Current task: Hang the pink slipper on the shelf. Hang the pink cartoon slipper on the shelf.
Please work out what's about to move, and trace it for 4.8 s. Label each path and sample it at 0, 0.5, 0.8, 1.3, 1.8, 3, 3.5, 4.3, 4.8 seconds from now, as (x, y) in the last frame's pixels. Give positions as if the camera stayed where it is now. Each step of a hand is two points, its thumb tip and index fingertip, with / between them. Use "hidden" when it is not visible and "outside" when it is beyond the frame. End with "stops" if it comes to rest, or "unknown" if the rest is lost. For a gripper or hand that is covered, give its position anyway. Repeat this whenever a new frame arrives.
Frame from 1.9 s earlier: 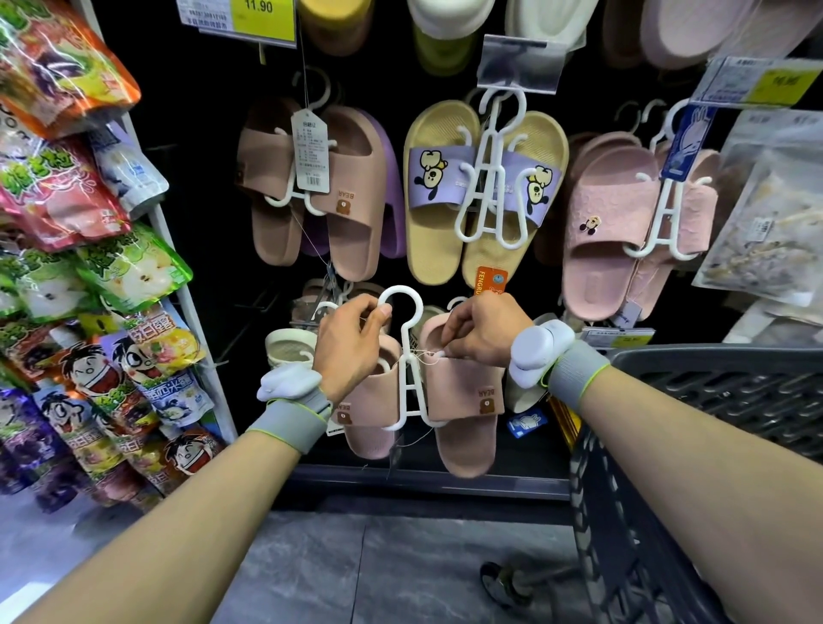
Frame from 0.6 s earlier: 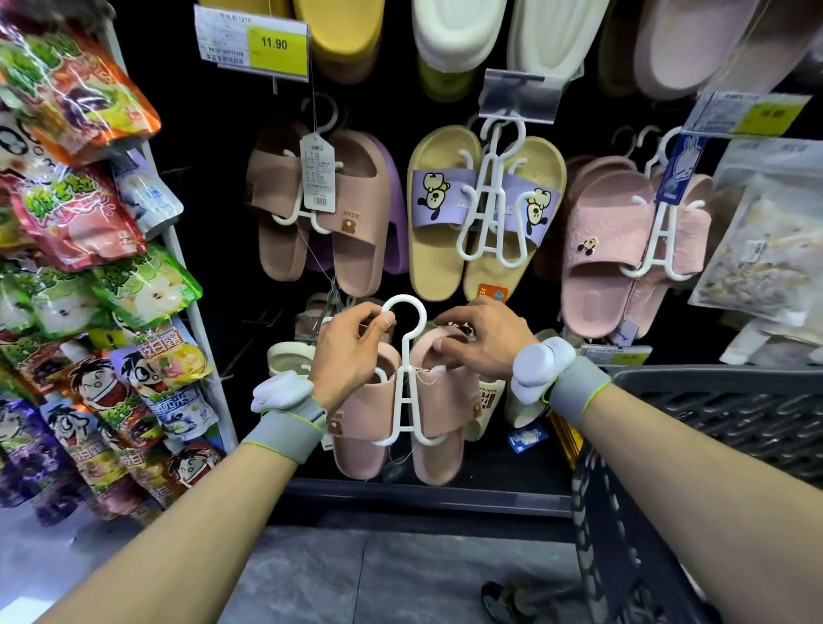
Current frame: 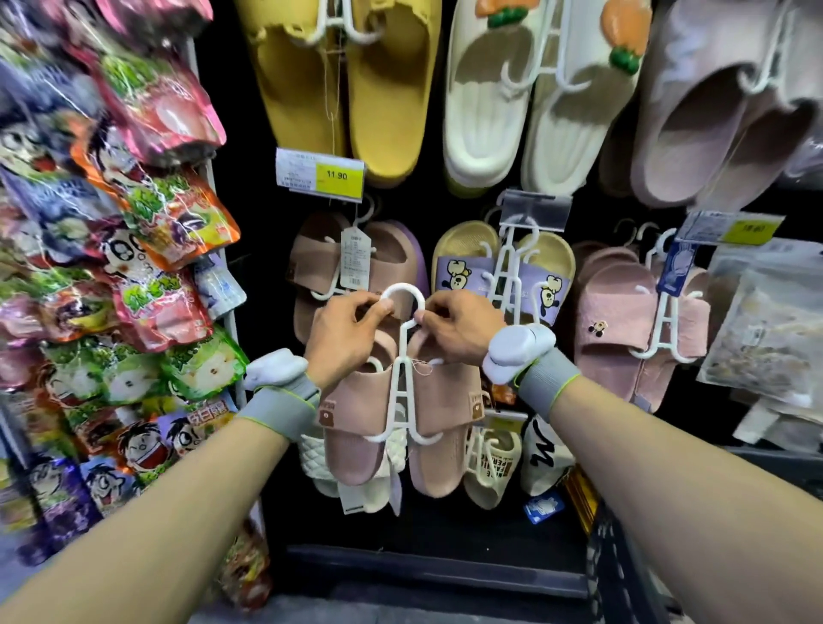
plain pink slippers on hanger: (399, 401) (359, 343) (349, 328) (345, 306) (350, 300) stops
dark gray shopping cart: (714, 540) (714, 540) (714, 540) (714, 540) (714, 540) (714, 540) outside (797, 600) (681, 577)
left hand: (386, 294)/(390, 305) (340, 223)/(343, 234) (325, 209)/(330, 216) (316, 198)/(319, 205) (325, 206)/(326, 208) (422, 292)/(412, 294) (557, 372)/(542, 373) (577, 449)/(560, 415) (466, 425)/(474, 412)
right hand: (415, 308)/(418, 319) (372, 236)/(376, 251) (359, 219)/(360, 230) (353, 207)/(354, 215) (356, 215)/(360, 219) (469, 305)/(471, 304) (592, 409)/(581, 398) (582, 424)/(575, 422) (494, 406)/(486, 401)

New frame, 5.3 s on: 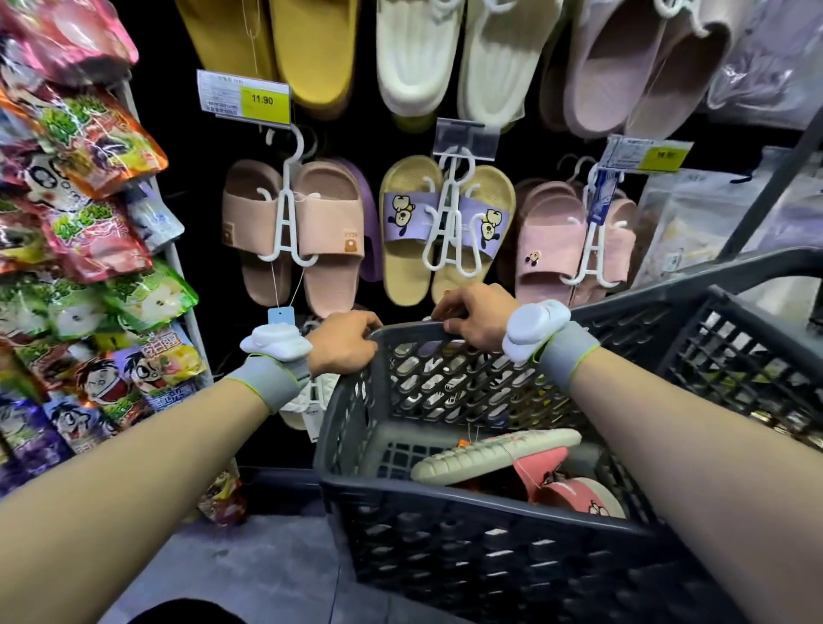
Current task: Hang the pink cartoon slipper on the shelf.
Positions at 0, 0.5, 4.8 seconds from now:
pink cartoon slippers: (527, 472) (527, 472) (482, 218)
dark gray shopping cart: (559, 444) (579, 463) (603, 444)
left hand: (373, 343)/(385, 330) (470, 350)/(468, 347) (385, 364)/(380, 357)
right hand: (446, 321)/(430, 314) (504, 346)/(499, 342) (473, 167)/(485, 180)

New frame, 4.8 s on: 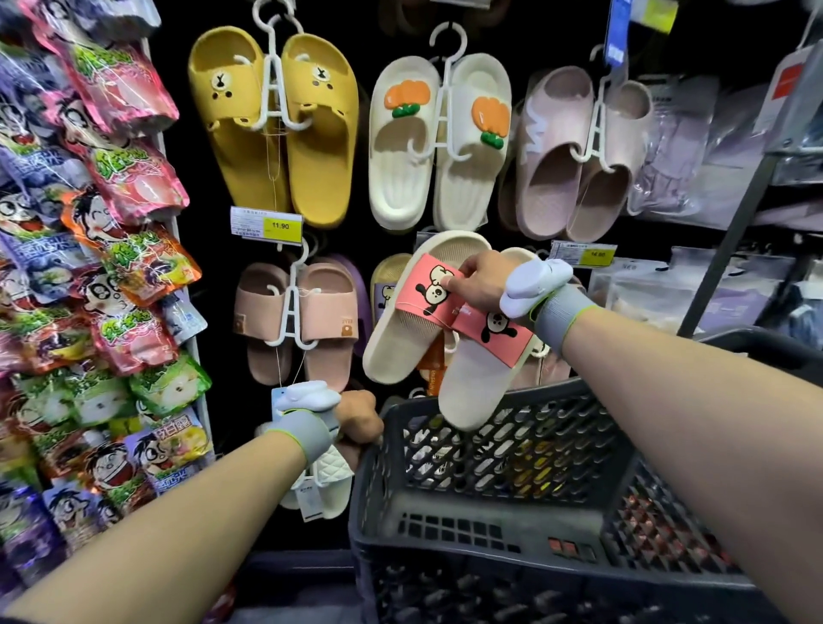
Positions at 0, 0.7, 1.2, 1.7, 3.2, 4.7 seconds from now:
pink cartoon slippers: (453, 322) (446, 320) (445, 333) (448, 350) (419, 397) (424, 447)
dark gray shopping cart: (572, 502) (638, 520) (643, 521) (628, 523) stops
left hand: (380, 437)/(375, 431) (475, 472)/(487, 484) (501, 471)/(506, 488) (441, 390)/(441, 399) (401, 376)/(391, 352) (425, 336)/(414, 336)
right hand: (446, 276)/(457, 282) (437, 279)/(451, 286) (437, 299)/(450, 305) (431, 318)/(445, 323) (427, 354)/(419, 348) (423, 405)/(418, 406)

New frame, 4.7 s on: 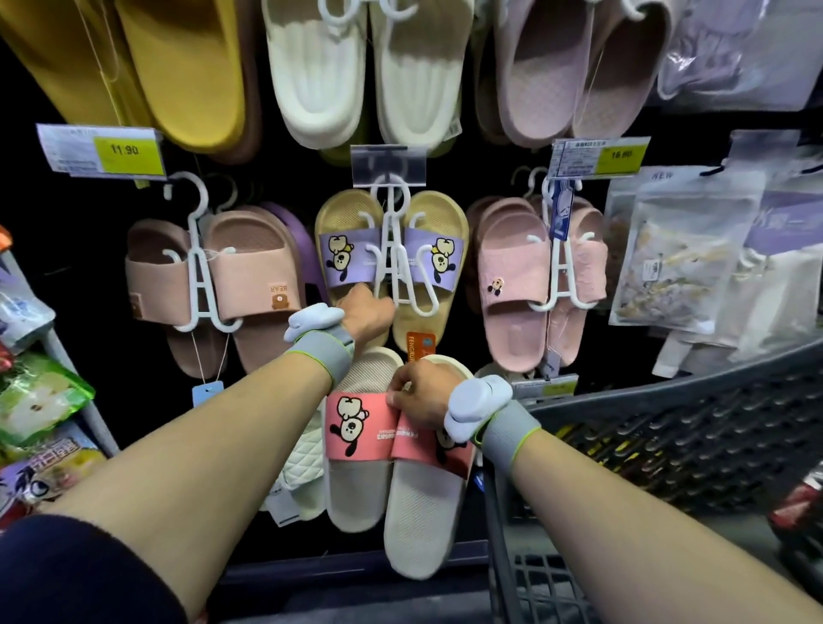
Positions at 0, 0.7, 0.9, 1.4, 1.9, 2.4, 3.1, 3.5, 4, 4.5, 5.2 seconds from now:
pink cartoon slippers: (396, 448) (404, 449) (403, 450) (404, 452) (410, 444) (412, 446) (413, 449) (390, 469) (357, 470) (367, 471) (379, 494)
white plastic hanger: (401, 257) (415, 243) (415, 250) (385, 303) (383, 404) (384, 443) (394, 454) (385, 473) (390, 482) (391, 462) (399, 465)
left hand: (390, 299)/(378, 300) (385, 265)/(385, 264) (381, 271)/(384, 272) (350, 335)/(353, 333) (340, 432)/(350, 431) (346, 465)/(353, 466) (355, 476)/(357, 480) (344, 435)/(342, 429) (302, 422)/(315, 424) (318, 435)/(333, 432) (347, 396)/(357, 384)
right hand: (390, 392)/(386, 392) (397, 393)/(394, 394) (398, 393)/(395, 394) (399, 394)/(402, 394) (408, 385)/(405, 383) (409, 374)/(411, 383) (399, 366)/(419, 395) (376, 380)/(392, 414) (369, 385)/(389, 421) (378, 369)/(395, 401) (370, 375)/(391, 404)

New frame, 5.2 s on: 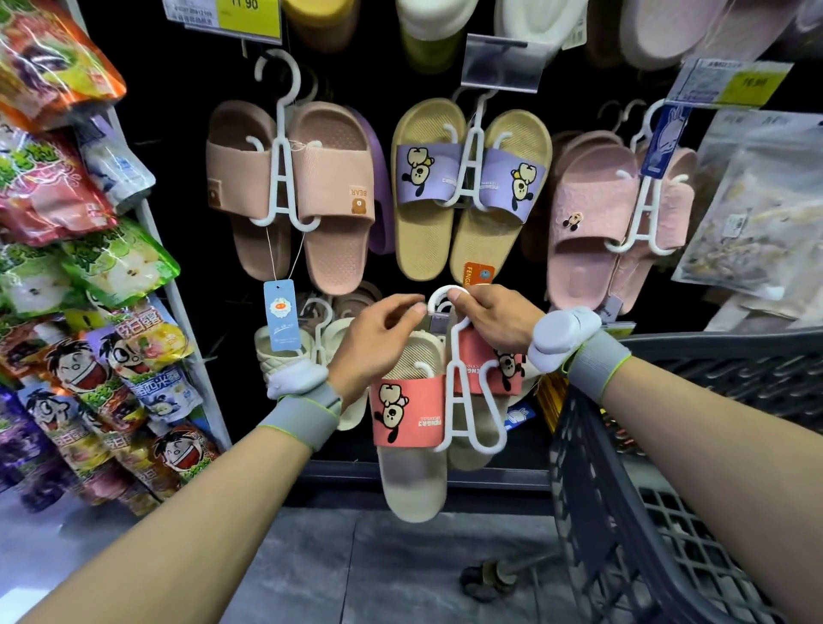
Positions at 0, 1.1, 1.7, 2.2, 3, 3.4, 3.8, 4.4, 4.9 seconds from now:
pink cartoon slippers: (444, 399) (419, 397) (416, 404) (408, 401) (435, 335) (456, 264) (466, 232) (474, 220) (474, 226)
white plastic hanger: (458, 380) (410, 395) (412, 372) (407, 378) (436, 309) (460, 230) (470, 198) (478, 186) (477, 191)
left hand: (422, 305)/(429, 297) (401, 308)/(403, 323) (404, 293)/(407, 308) (416, 301)/(421, 312) (435, 218)/(438, 234) (455, 129)/(463, 145) (469, 97)/(479, 108) (479, 82)/(488, 93) (466, 98)/(470, 100)
right hand: (448, 287)/(461, 320) (461, 329)/(438, 316) (441, 372)/(434, 367) (440, 323)/(440, 322) (464, 230)/(462, 244) (490, 137)/(484, 154) (507, 104)/(500, 124) (512, 107)/(504, 116) (505, 112)/(500, 126)

